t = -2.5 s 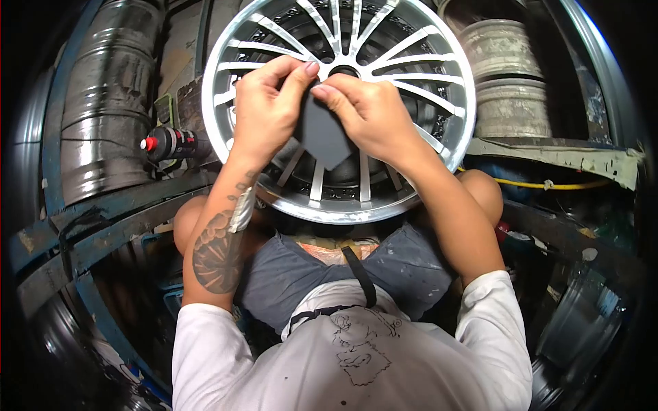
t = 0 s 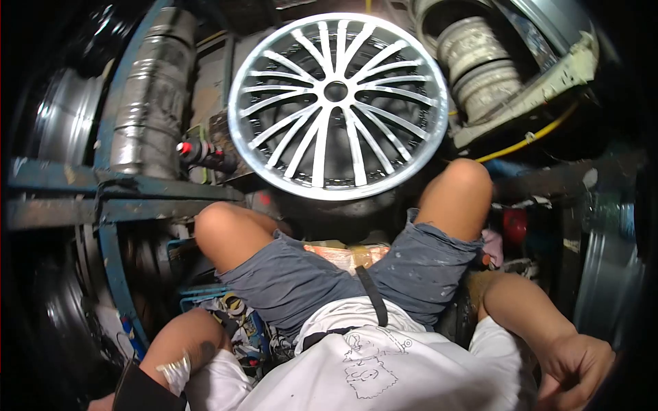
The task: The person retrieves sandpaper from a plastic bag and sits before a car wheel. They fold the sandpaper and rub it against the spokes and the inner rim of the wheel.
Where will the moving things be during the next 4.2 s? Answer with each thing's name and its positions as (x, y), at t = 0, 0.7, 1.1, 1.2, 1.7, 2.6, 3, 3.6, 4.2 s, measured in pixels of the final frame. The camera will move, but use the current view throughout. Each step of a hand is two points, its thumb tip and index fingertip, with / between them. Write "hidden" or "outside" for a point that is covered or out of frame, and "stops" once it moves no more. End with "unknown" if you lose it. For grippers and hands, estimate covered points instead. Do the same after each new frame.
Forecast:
dark grey sandpaper with yellow backing: (144, 393) hidden hidden hidden hidden (237, 299) (268, 298) (288, 303) (307, 262)

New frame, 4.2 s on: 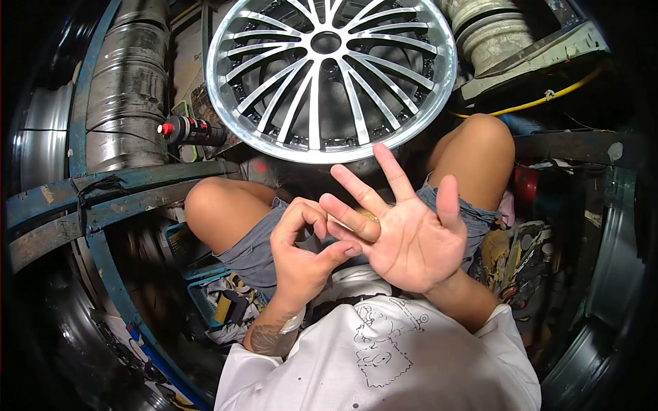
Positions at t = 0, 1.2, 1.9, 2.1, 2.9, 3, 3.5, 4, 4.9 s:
dark grey sandpaper with yellow backing: (311, 245) hidden hidden hidden (273, 41) (272, 46) (297, 36) (294, 42) (262, 14)
left hand: (358, 241)/(323, 238) (141, 317)/(100, 287) unknown

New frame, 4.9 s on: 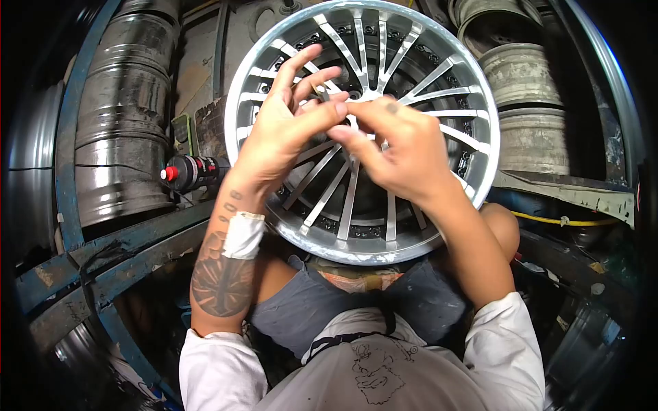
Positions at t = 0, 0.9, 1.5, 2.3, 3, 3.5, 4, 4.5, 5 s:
dark grey sandpaper with yellow backing: (329, 101) (374, 162) (373, 160) (376, 117) (376, 156) (369, 162) (373, 160) (414, 121) (395, 113)
left hand: (349, 112)/(320, 54) (375, 100)/(369, 95) (366, 94)/(364, 91) (347, 63)/(345, 65) (321, 69)/(364, 109) (318, 80)/(395, 101) (330, 79)/(385, 111) (401, 131)/(389, 83) (382, 118)/(366, 90)
right hand: (345, 128)/(347, 106) (388, 99)/(377, 96) (390, 96)/(378, 99) (417, 61)/(410, 60) (386, 112)/(390, 102) (375, 116)/(379, 102) (387, 108)/(382, 102) (422, 92)/(408, 91) (412, 102)/(403, 101)

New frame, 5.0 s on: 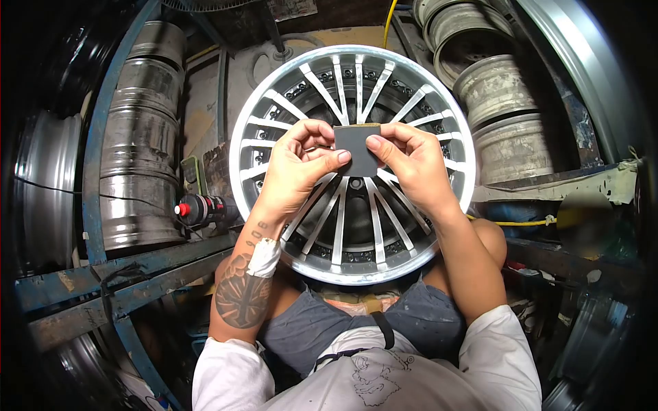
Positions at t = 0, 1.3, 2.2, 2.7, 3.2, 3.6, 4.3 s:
dark grey sandpaper with yellow backing: (357, 150) (340, 141) (365, 190) (355, 167) (377, 164) (341, 192) (308, 215)
left hand: (346, 155)/(333, 134) (355, 148)/(333, 119) (368, 172)/(361, 155) (344, 132)/(350, 134) (331, 144)/(316, 151) (313, 138)/(362, 150) (277, 166)/(325, 170)
right hand: (369, 139)/(364, 139) (352, 162)/(360, 162) (371, 167)/(365, 160) (354, 135)/(347, 132) (378, 133)/(375, 128) (332, 184)/(335, 159) (319, 236)/(302, 192)

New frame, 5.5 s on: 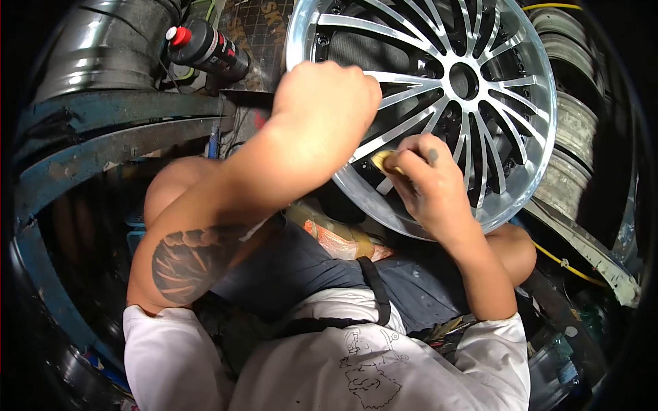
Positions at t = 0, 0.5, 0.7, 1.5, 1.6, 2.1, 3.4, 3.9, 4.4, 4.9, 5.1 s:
dark grey sandpaper with yellow backing: (383, 161) (376, 159) (368, 163) (369, 158) (368, 166) (366, 155) (369, 154) (381, 160) (376, 166) (372, 155) (374, 160)
left hand: (347, 121)/(345, 93) (319, 77)/(328, 31) (314, 70)/(322, 31) (303, 45)/(297, 17) (305, 40)/(297, 13) (327, 49)/(319, 24) outside outside outside outside/(282, 8) outside/(295, 6)
right hand: (394, 180)/(392, 166) (387, 180)/(363, 156) (386, 185)/(362, 159) (383, 182)/(358, 156) (380, 186)/(357, 163) (379, 180)/(359, 160) (378, 177)/(357, 158) (385, 181)/(363, 161) (377, 185)/(357, 164) (377, 175)/(357, 161) (380, 182)/(357, 163)

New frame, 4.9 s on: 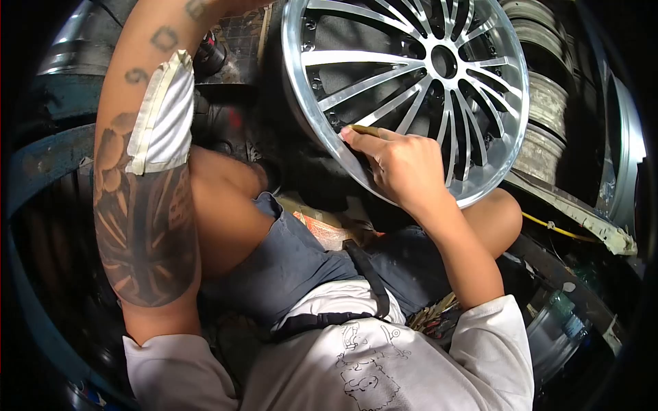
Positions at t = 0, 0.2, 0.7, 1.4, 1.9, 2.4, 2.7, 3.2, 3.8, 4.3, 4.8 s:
dark grey sandpaper with yellow backing: (366, 132) (368, 136) (383, 132) (435, 122) (412, 146) (373, 139) (372, 135) (360, 136) (359, 132) (418, 120) (423, 149)
silver multi-spoke car wheel: (442, 64) (445, 66) (448, 64) (458, 86) (465, 61) (467, 56) (463, 56) (464, 53) (471, 57) (413, 67) (387, 75)
left hand: outside outside outside outside (335, 23)/(334, 12) (350, 45)/(350, 32) (351, 50)/(351, 36) (336, 34)/(338, 18) (339, 42)/(341, 28) (359, 211)/(359, 200) (338, 242)/(334, 238)
right hand: (372, 151)/(351, 138) (376, 157)/(351, 140) (390, 154)/(363, 137) (417, 144)/(424, 124) (401, 160)/(404, 157) (375, 163)/(382, 147) (377, 160)/(378, 140) (381, 166)/(358, 140) (379, 160)/(354, 135) (426, 152)/(409, 119) (428, 173)/(421, 148)

